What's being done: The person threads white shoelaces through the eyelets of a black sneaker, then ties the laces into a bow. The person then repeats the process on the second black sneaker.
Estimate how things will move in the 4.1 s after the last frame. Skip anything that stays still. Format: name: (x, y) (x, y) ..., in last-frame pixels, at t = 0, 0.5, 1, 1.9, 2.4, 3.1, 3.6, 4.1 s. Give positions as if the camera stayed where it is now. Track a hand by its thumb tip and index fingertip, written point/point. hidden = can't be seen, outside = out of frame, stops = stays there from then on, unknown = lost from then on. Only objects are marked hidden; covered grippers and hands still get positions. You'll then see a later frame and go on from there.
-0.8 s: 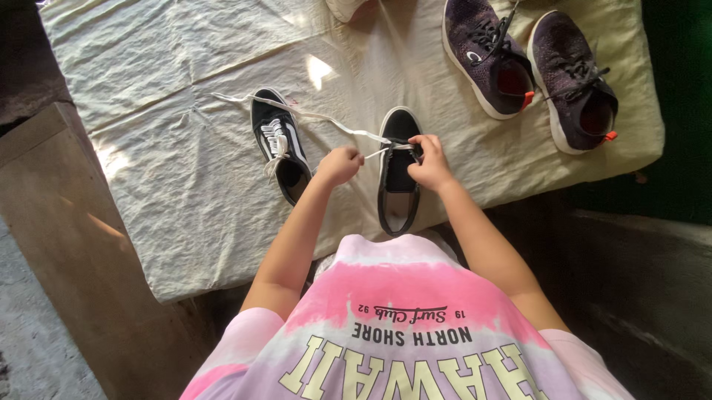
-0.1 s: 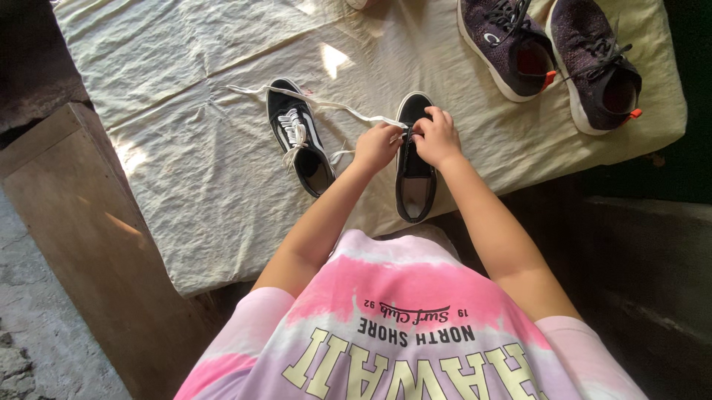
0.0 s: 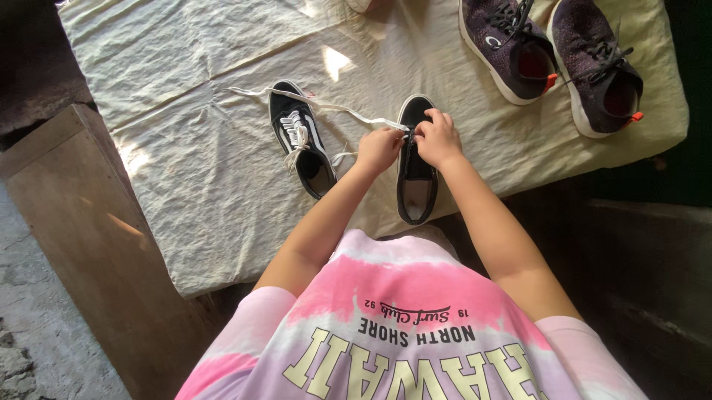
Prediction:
white shoelace: (349, 112) (359, 109) (371, 115) (401, 110) (473, 75) (388, 147) (340, 112) (408, 119)
left hand: (403, 142)/(402, 137) (410, 132)/(406, 131) (404, 129)/(407, 133) (412, 128)/(421, 117) (433, 107)/(439, 109) (283, 63)/(294, 52) (211, 95)/(219, 78) (399, 112)/(403, 109)
right hand: (416, 140)/(419, 136) (423, 132)/(424, 130) (429, 121)/(429, 118) (433, 113)/(429, 123) (530, 80)/(522, 77) (430, 146)/(436, 131) (429, 150)/(435, 129) (434, 133)/(434, 129)

